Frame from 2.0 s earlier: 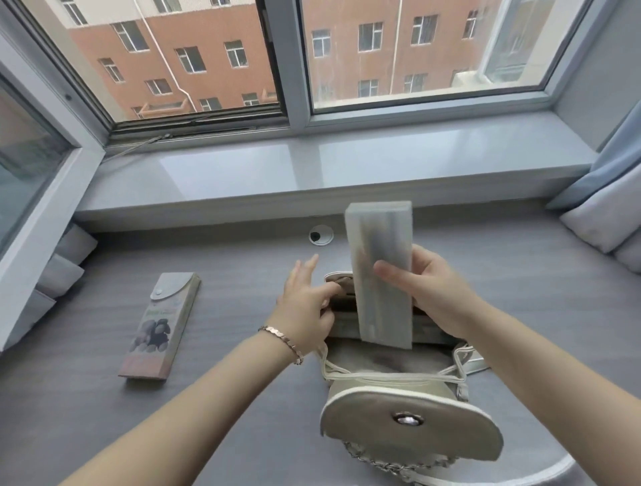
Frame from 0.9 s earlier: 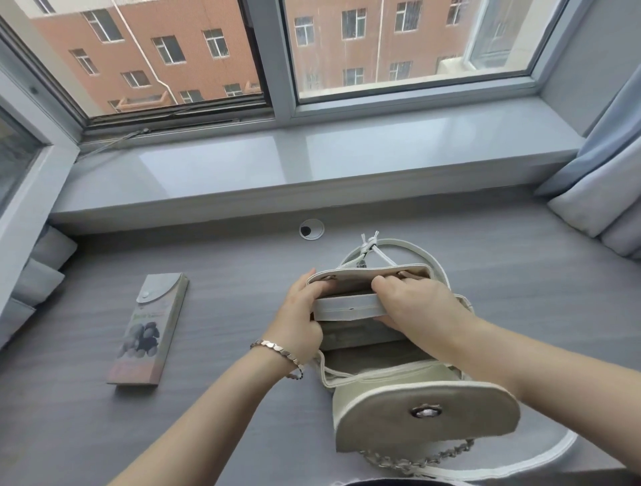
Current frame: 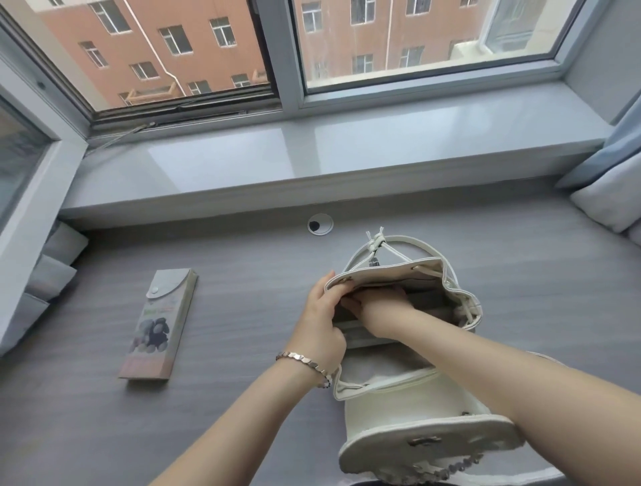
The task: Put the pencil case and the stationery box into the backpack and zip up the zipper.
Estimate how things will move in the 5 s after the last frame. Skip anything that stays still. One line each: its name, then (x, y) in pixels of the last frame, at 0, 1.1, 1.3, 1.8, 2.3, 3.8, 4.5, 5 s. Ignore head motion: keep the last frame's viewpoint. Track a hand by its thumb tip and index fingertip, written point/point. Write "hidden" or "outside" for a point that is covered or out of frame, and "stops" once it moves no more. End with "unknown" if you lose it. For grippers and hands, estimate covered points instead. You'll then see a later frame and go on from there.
translucent white stationery box: (366, 332) (386, 343) (386, 343) hidden hidden hidden hidden hidden
printed pencil case with snap flap: (159, 324) (245, 253) (353, 302) (401, 325) (389, 331) (379, 325) (397, 338) (408, 342)
white quilted backpack: (406, 361) (401, 355) (412, 365) (411, 360) (422, 370) (417, 359) (419, 372) (421, 381)
left hand: (319, 325)/(354, 275) (243, 320)/(221, 265) (298, 359)/(303, 263) (354, 362)/(362, 284) (380, 361)/(379, 273) (342, 404)/(352, 380) (348, 402)/(343, 404) (351, 333)/(349, 294)
right hand: (342, 296)/(344, 284) (375, 247)/(359, 285) (417, 232)/(400, 280) (453, 285)/(441, 282) (378, 373)/(363, 292) (384, 361)/(352, 300) (378, 368)/(344, 338) (380, 275)/(426, 290)

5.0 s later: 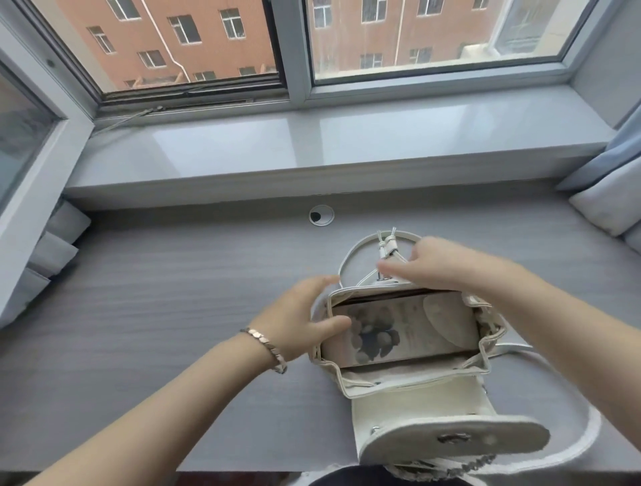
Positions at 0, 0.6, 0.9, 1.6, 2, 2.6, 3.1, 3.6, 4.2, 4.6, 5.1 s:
white quilted backpack: (413, 366) (407, 323) (376, 297) (381, 303) (380, 302) (386, 306) (386, 306) (384, 308) (377, 306) stops
left hand: (347, 317)/(347, 281) (348, 287)/(347, 256) (331, 350)/(339, 320) (360, 344)/(439, 325) (388, 322)/(400, 301) (425, 328)/(411, 317) (421, 320)/(397, 323) (420, 292)/(395, 296) (442, 322)/(413, 326) (369, 346)/(366, 316) (361, 307)/(371, 335)
right hand: (378, 263)/(422, 279) (411, 168)/(412, 213) (365, 313)/(403, 338) (376, 362)/(408, 388) (383, 349)/(418, 376) (373, 342)/(392, 373) (384, 336)/(384, 357) (392, 323)/(390, 324) (387, 336)/(401, 349) (391, 358)/(391, 353) (406, 326)/(407, 347)

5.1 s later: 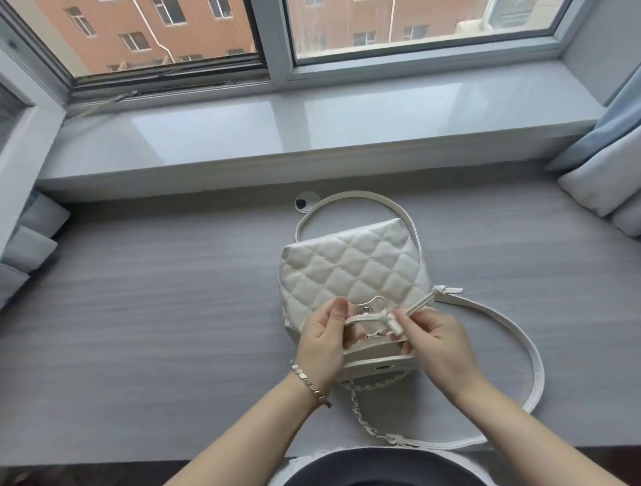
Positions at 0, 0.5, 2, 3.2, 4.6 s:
white quilted backpack: (356, 297) (358, 298) (353, 291) (355, 292) (509, 264)
left hand: (343, 295)/(353, 323) (302, 289)/(270, 246) (359, 302)/(358, 297) (358, 304)/(359, 298) (519, 277)/(442, 264)
right hand: (389, 313)/(389, 334) (365, 302)/(372, 305) (360, 296)/(366, 278) (357, 310)/(363, 325) (564, 237)/(576, 237)

